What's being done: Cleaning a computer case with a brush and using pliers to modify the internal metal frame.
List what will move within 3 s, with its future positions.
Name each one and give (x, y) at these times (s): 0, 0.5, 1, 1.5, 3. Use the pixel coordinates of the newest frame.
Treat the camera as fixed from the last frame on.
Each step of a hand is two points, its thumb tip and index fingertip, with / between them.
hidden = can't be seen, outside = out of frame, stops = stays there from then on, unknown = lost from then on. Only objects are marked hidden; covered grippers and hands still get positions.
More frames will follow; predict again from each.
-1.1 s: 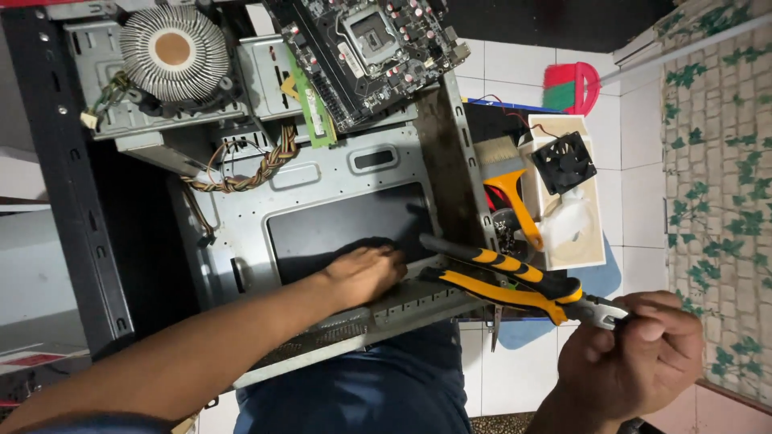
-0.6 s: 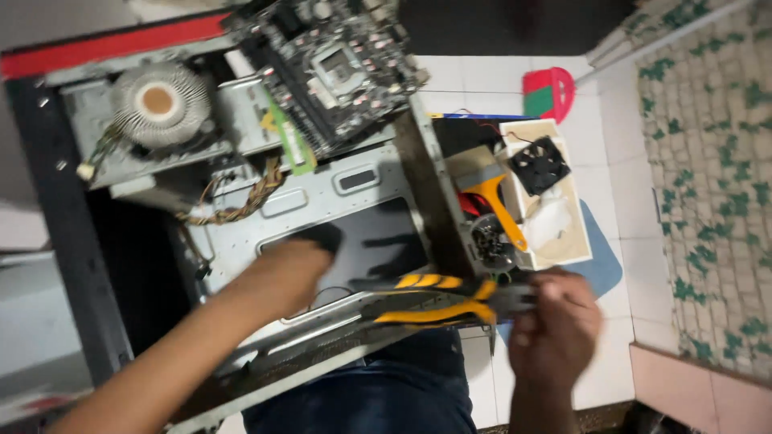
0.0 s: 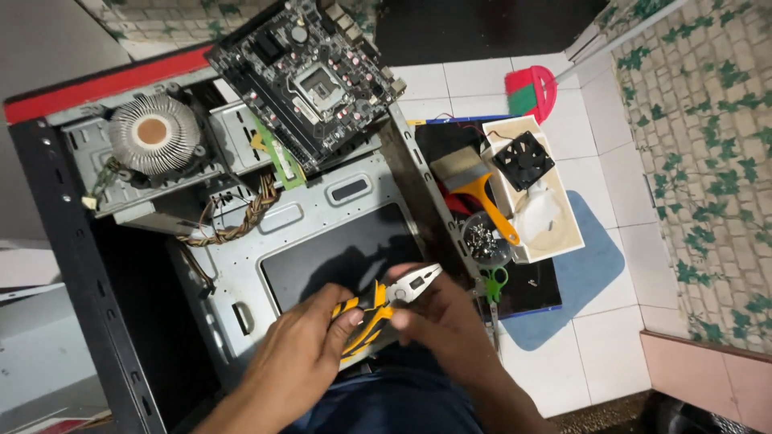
yellow and black pliers: (374, 309) (364, 309) (306, 283) (335, 298) (343, 291)
left hand: (357, 314)/(349, 304) (341, 318)/(330, 294) (262, 322)/(287, 276) (301, 328)/(330, 271) (310, 286)/(329, 273)
right hand: (394, 317)/(394, 274) (355, 333)/(353, 330) (438, 255)/(445, 243) (409, 262)/(423, 230) (406, 272)/(424, 229)

